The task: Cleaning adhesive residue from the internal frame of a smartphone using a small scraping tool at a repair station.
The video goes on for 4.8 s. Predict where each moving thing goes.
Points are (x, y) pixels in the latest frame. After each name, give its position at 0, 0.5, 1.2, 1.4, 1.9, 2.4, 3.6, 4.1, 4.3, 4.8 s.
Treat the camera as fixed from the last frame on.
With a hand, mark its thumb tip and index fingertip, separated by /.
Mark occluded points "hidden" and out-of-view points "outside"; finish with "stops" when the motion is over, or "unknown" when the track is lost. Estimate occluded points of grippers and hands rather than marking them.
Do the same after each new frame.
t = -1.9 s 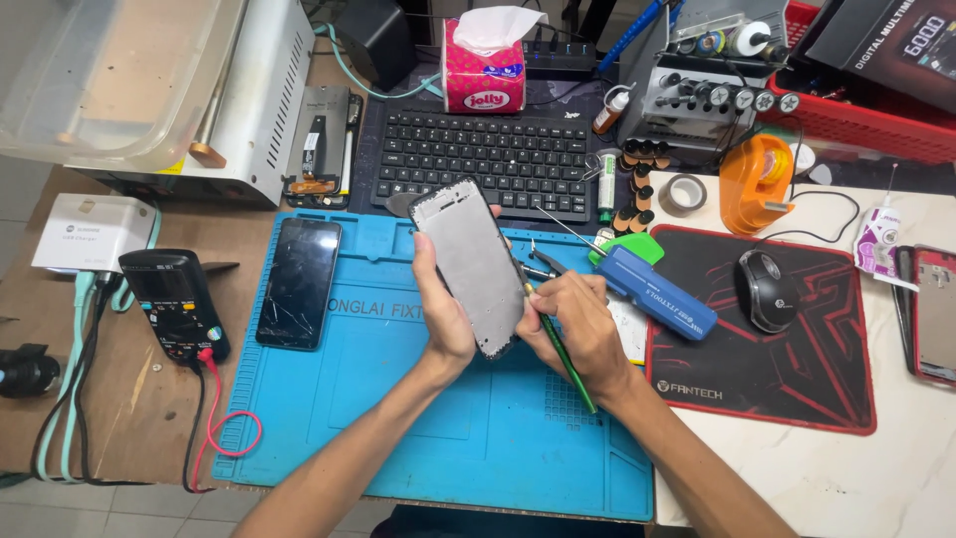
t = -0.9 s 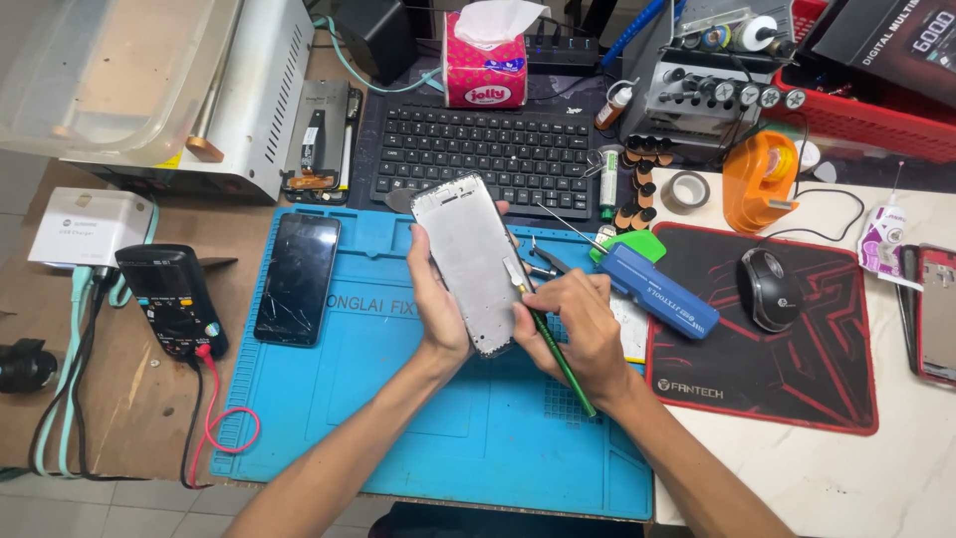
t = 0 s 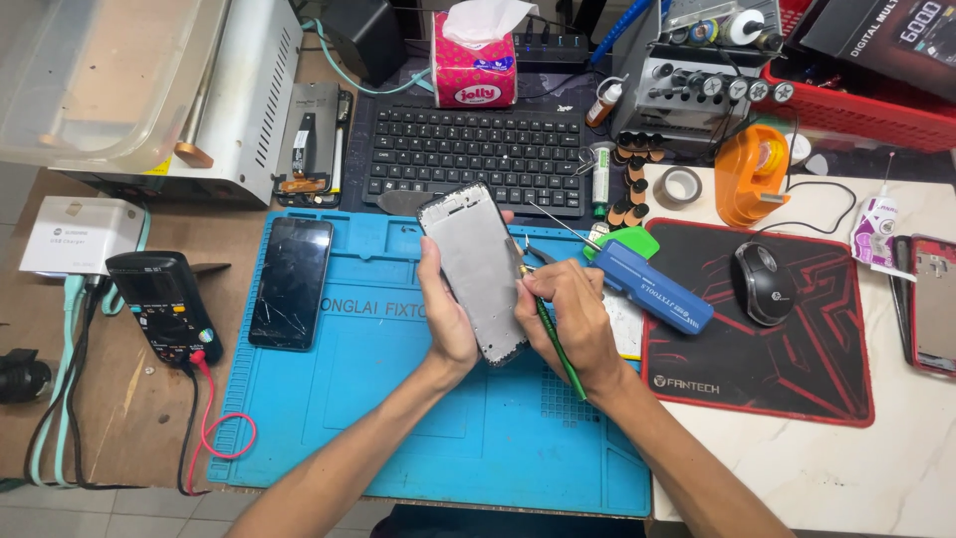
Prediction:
silver smartphone internal frame: (475, 273) (480, 276) (494, 277) (497, 280) (508, 288) (523, 244) (487, 271) (496, 270) (501, 277) (507, 265)
green-handled scraping tool: (556, 342) (553, 335) (590, 305) (584, 296) (589, 288) (556, 307) (555, 294) (573, 282) (578, 282) (547, 294)
left hand: (433, 246)/(503, 217) (440, 249)/(508, 216) (456, 250)/(520, 222) (471, 259)/(546, 236) (488, 267)/(518, 232) (515, 255)/(526, 213) (456, 227)/(519, 237) (476, 223)/(527, 211) (496, 235)/(530, 219) (529, 254)/(522, 213)
right hand: (522, 284)/(525, 292) (520, 279)/(527, 287) (557, 247)/(546, 243) (519, 267)/(527, 249) (521, 260)/(523, 260) (530, 261)/(530, 258) (532, 250)/(528, 258) (513, 249)/(514, 245) (522, 242)/(517, 250) (504, 257)/(521, 255)

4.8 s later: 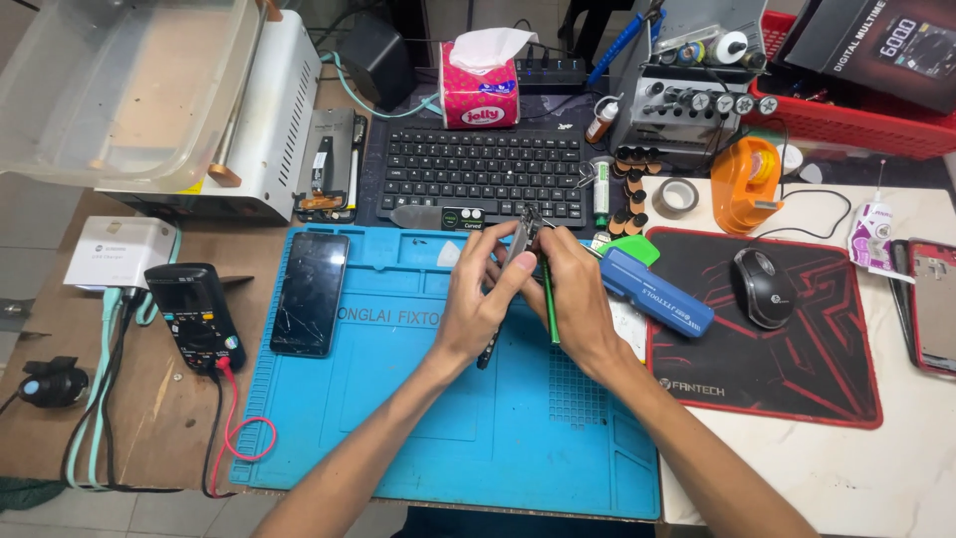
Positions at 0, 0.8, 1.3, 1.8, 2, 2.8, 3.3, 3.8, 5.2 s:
silver smartphone internal frame: (511, 269) (507, 285) (499, 284) (474, 266) (474, 269) (500, 235) (496, 261) (484, 250) (467, 266)
green-handled scraping tool: (550, 296) (558, 289) (551, 288) (563, 282) (560, 276) (546, 237) (542, 266) (556, 250) (611, 203)
left hand: (531, 257)/(524, 222) (519, 251)/(531, 230) (495, 238)/(524, 226) (430, 223)/(495, 204) (432, 226)/(495, 204) (479, 194)/(522, 175) (484, 219)/(524, 210) (449, 200)/(513, 182) (454, 174)/(534, 169)
right hand: (508, 262)/(524, 260) (512, 262)/(528, 264) (522, 260)/(522, 261) (536, 236)/(530, 258) (528, 242)/(514, 240) (521, 205)/(524, 210) (509, 238)/(518, 239) (517, 217)/(521, 223) (525, 189)/(518, 201)

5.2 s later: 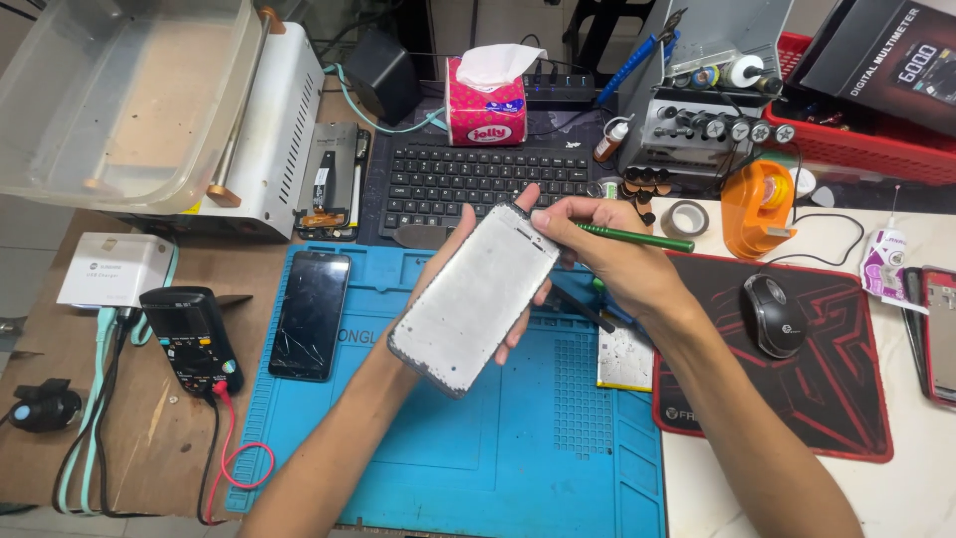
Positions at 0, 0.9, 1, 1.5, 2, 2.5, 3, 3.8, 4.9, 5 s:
silver smartphone internal frame: (474, 299) (433, 234) (439, 240) (468, 261) (495, 281) (481, 286) (407, 228) (435, 236) (458, 220) (452, 209)
green-handled scraping tool: (624, 236) (591, 240) (591, 245) (572, 256) (568, 272) (608, 241) (542, 262) (489, 344) stops
blue rotary glue remover tool: (677, 338) (677, 338) (677, 338) (677, 338) (677, 338) (677, 338) (677, 338) (677, 338) (640, 309) (640, 310)
left hand: (462, 205)/(544, 198) (456, 249)/(485, 185) (459, 250)/(485, 186) (490, 255)/(500, 196) (521, 266)/(535, 239) (498, 284)/(551, 280) (414, 225)/(445, 159) (404, 181)/(470, 189) (468, 228)/(462, 185) (458, 213)/(446, 181)
right hand: (535, 219)/(527, 229) (526, 218)/(517, 212) (530, 214)/(517, 218) (506, 239)/(502, 226) (508, 213)/(507, 248) (566, 195)/(547, 181) (499, 252)/(493, 243) (492, 290)/(478, 287) (600, 310)/(613, 258) (605, 318)/(615, 265)

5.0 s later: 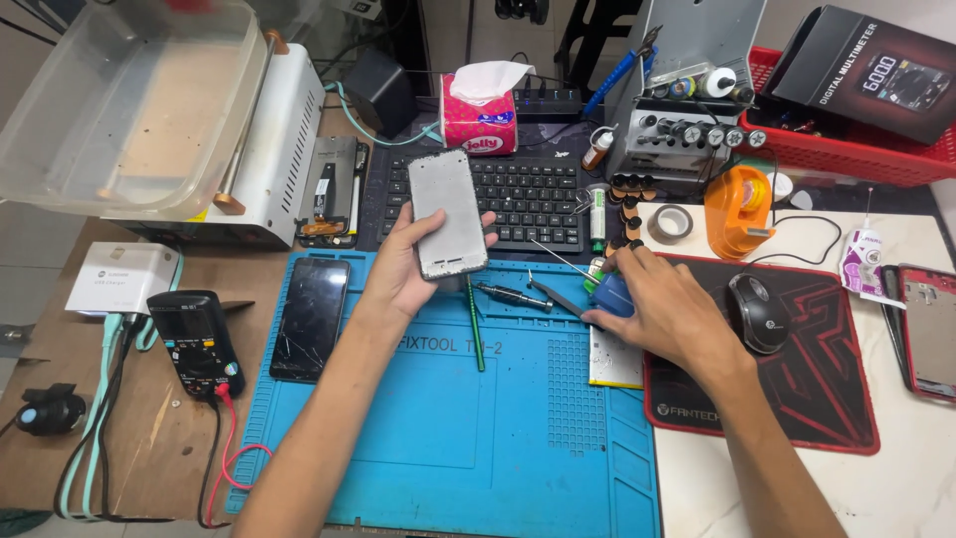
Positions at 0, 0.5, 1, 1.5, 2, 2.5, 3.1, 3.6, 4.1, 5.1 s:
silver smartphone internal frame: (447, 214) (471, 183) (443, 235) (547, 312) (547, 305) (544, 306) (540, 309) (539, 310) (541, 312) (549, 302)
blue rotary glue remover tool: (621, 299) (637, 299) (677, 306) (617, 299) (609, 298) (612, 298) (609, 301) (606, 305) (604, 307) (616, 298)
left hand: (452, 217)/(441, 188) (468, 233)/(455, 200) (419, 202)/(430, 208) (558, 298)/(555, 246) (564, 290)/(560, 276) (565, 288)/(561, 278) (562, 288)/(555, 281) (560, 292)/(551, 287) (550, 292)/(545, 293) (559, 284)/(562, 271)
right hand: (595, 318)/(604, 267) (601, 326)/(616, 274) (629, 308)/(620, 256) (568, 279)/(593, 234) (570, 278)/(603, 241) (570, 278)/(605, 242) (569, 279)/(607, 245) (560, 280)/(602, 245) (562, 282)/(597, 244) (574, 270)/(610, 238)

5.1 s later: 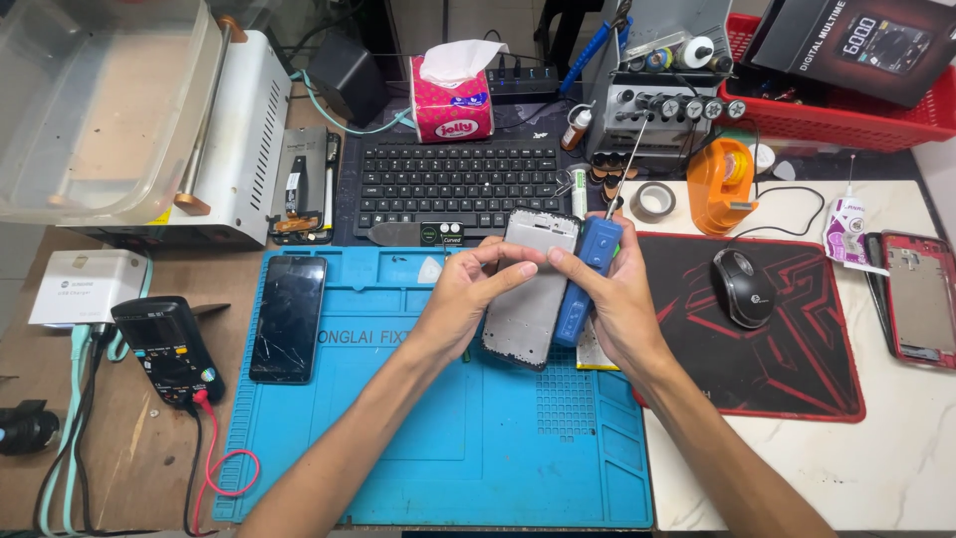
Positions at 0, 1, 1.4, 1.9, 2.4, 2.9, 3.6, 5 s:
silver smartphone internal frame: (529, 288) (525, 296) (524, 293) (512, 300) (512, 300) (512, 300) (512, 300) (480, 273)
blue rotary glue remover tool: (587, 282) (578, 290) (583, 286) (594, 276) (583, 280) (572, 285) (577, 287) (564, 269)
left hand: (538, 268)/(542, 255) (533, 277)/(533, 274) (532, 271)/(535, 255) (505, 257)/(510, 244) (531, 263)/(544, 255) (539, 276)/(538, 266) (535, 270)/(539, 268) (500, 234)/(492, 222)
right hand: (554, 254)/(590, 218) (544, 261)/(575, 225) (549, 254)/(587, 222) (566, 246)/(581, 216) (551, 252)/(578, 219) (536, 260)/(567, 224) (544, 259)/(563, 223) (516, 241)/(528, 213)

